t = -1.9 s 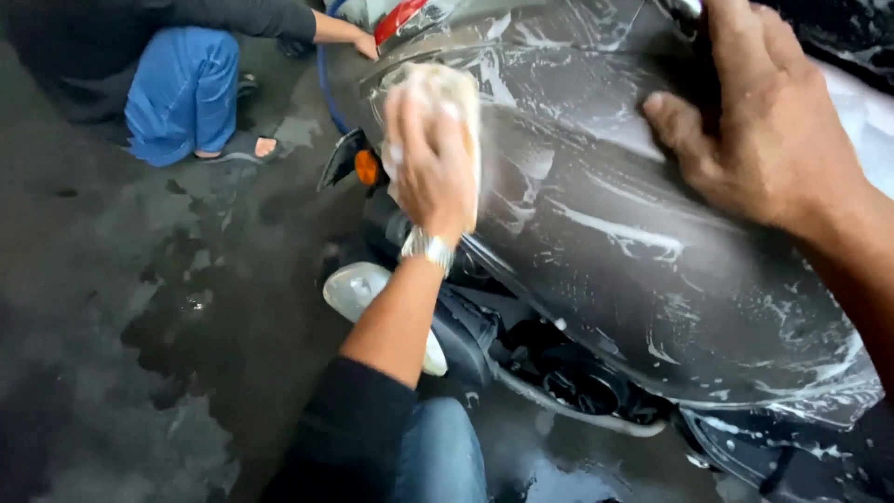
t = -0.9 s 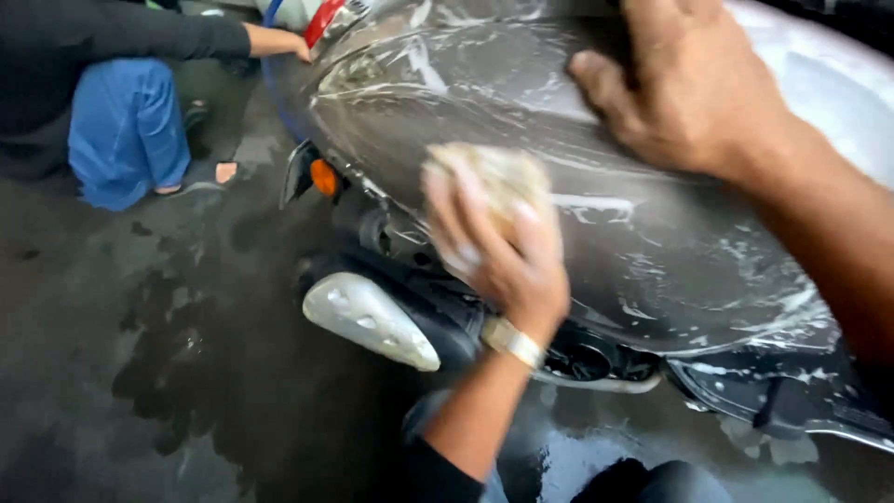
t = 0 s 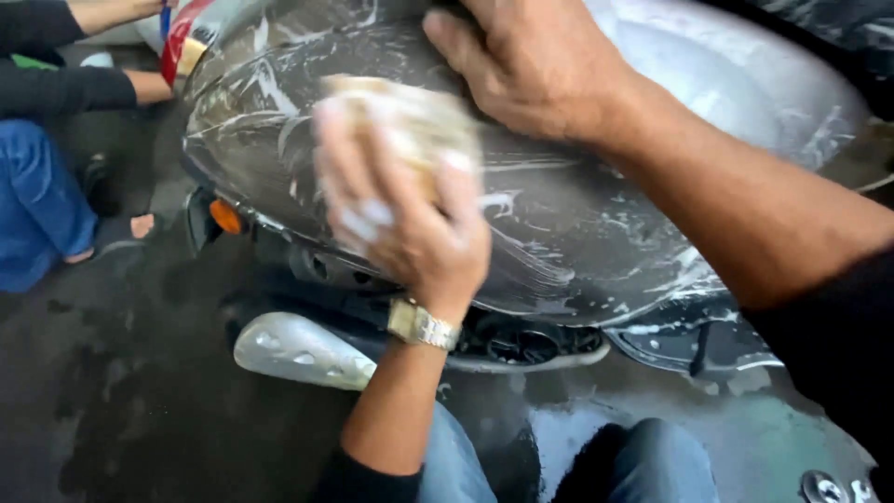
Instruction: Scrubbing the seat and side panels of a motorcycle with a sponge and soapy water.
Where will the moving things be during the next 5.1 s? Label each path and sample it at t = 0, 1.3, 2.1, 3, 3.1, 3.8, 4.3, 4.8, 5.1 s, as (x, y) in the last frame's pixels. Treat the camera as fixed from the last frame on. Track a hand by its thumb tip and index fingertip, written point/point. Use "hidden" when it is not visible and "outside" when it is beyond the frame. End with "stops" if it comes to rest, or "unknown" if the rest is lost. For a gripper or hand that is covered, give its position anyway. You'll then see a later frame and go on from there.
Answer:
yellow-orange soapy sponge: (405, 140) (637, 219) (833, 136) (723, 194) (776, 145) (570, 92) (409, 90) (326, 63) (252, 125)
left hand: (439, 157)/(371, 107) (559, 42)/outside (511, 39)/outside (534, 19)/(521, 8) (531, 20)/(520, 6) outside (617, 133)/outside (346, 75)/(318, 31) (261, 119)/(219, 96)
right hand: outside/(479, 34) (588, 296)/(636, 233) (781, 170)/(878, 127) (689, 212)/(819, 158) (718, 168)/(845, 116) (521, 160)/(582, 42) (496, 131)/(461, 37) (483, 39)/outside (448, 47)/outside

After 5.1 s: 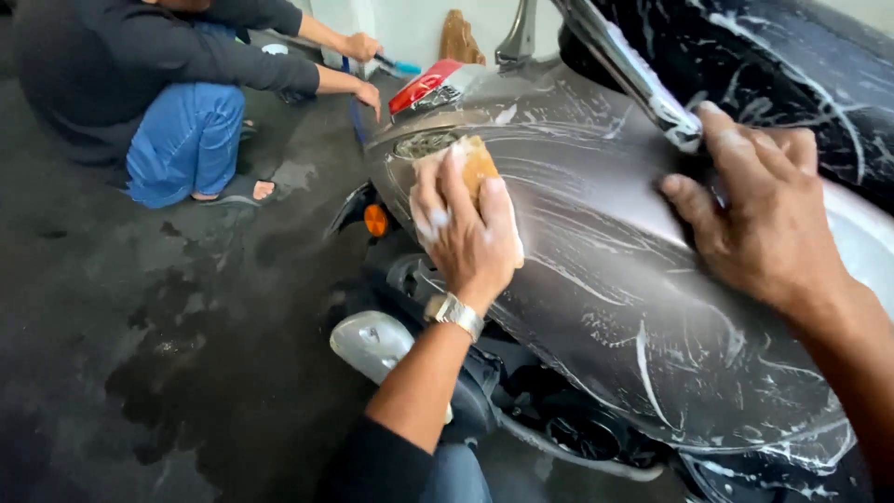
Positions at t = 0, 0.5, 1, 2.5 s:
yellow-orange soapy sponge: (471, 179) (452, 141) (388, 133) (474, 83)
left hand: (485, 179)/(454, 149) (458, 144)/(451, 116) (395, 126)/(397, 112) (491, 80)/(500, 57)

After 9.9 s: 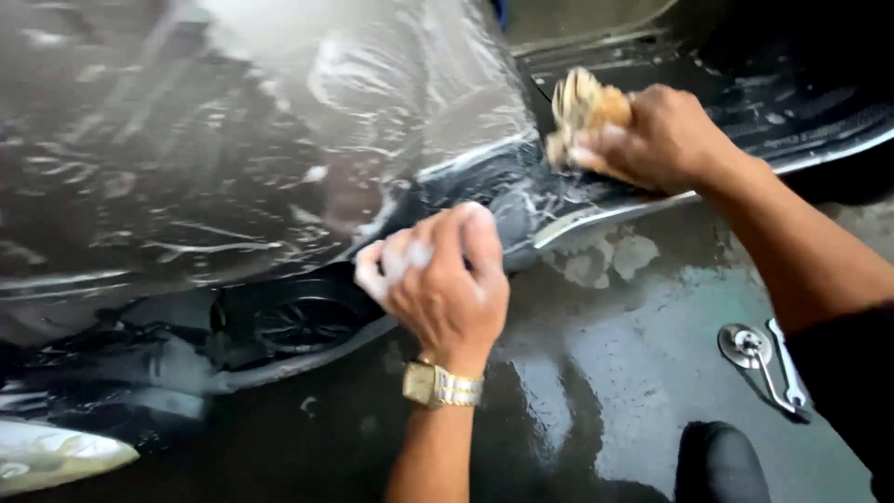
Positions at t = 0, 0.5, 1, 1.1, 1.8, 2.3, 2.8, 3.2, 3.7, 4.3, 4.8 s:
yellow-orange soapy sponge: (594, 126) (589, 125) (529, 80) (548, 77) (584, 96) (738, 77) (604, 91) (516, 62) outside outside outside
left hand: (476, 213)/(475, 218) (552, 200)/(513, 184) (539, 194)/(518, 186) (545, 191)/(521, 183) (549, 196)/(519, 202) (744, 163)/(638, 130) (719, 171)/(635, 118) (725, 174)/(667, 130) (729, 169)/(674, 111) (674, 183)/(664, 146) (670, 161)/(654, 131)
right hand: (572, 156)/(627, 160) (595, 140)/(603, 139) (539, 97)/(563, 76) (543, 107)/(551, 68) (585, 106)/(570, 96) (730, 117)/(731, 79) (616, 113)/(605, 86) (511, 65)/(505, 40) outside outside outside

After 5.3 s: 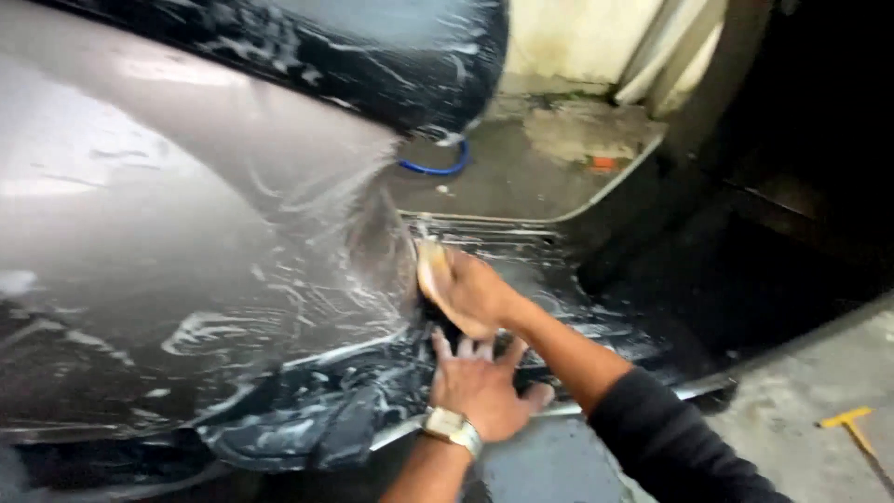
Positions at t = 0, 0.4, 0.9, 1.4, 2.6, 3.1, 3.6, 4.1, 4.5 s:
yellow-orange soapy sponge: (441, 279) (590, 307) (698, 285) (577, 333) (552, 322) (532, 240) (429, 257) (583, 311) (413, 399)
left hand: (546, 392)/(521, 336) (555, 390)/(527, 338) (543, 388)/(504, 332) (527, 366)/(500, 329) (521, 363)/(493, 322) (532, 366)/(502, 320) (532, 366)/(519, 330) (521, 349)/(500, 317) (388, 370)/(376, 340)
right hand: (438, 261)/(436, 261) (591, 328)/(589, 297) (681, 314)/(692, 296) (580, 356)/(594, 339) (548, 334)/(561, 310) (525, 234)/(537, 221) (435, 268)/(446, 261) (575, 325)/(585, 291) (401, 420)/(399, 373)

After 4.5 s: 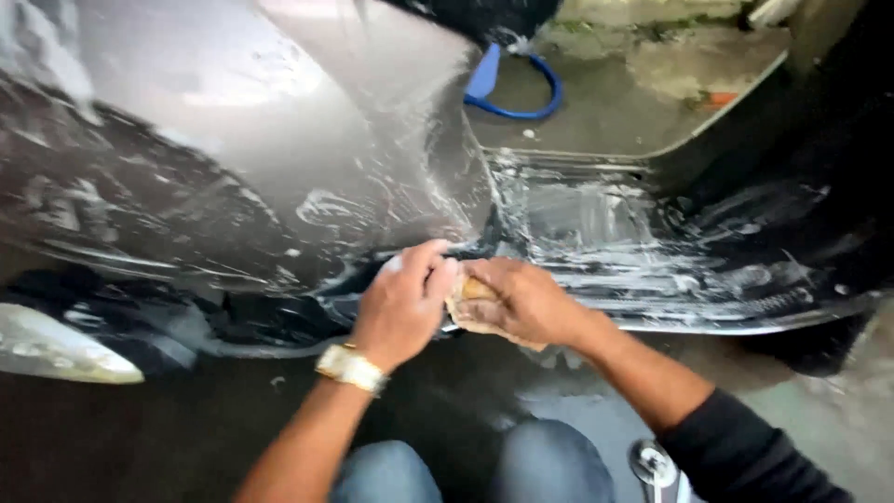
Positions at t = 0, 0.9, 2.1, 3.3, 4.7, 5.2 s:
yellow-orange soapy sponge: (478, 300) (591, 272) hidden (720, 170) (890, 182) (759, 263)
left hand: (455, 268)/(447, 245) (462, 318)/(462, 294) (636, 261)/(614, 225) (628, 241)/(602, 207) (621, 249)/(594, 215) (629, 249)/(601, 215)
right hand: (466, 316)/(467, 278) (601, 298)/(596, 262) unknown

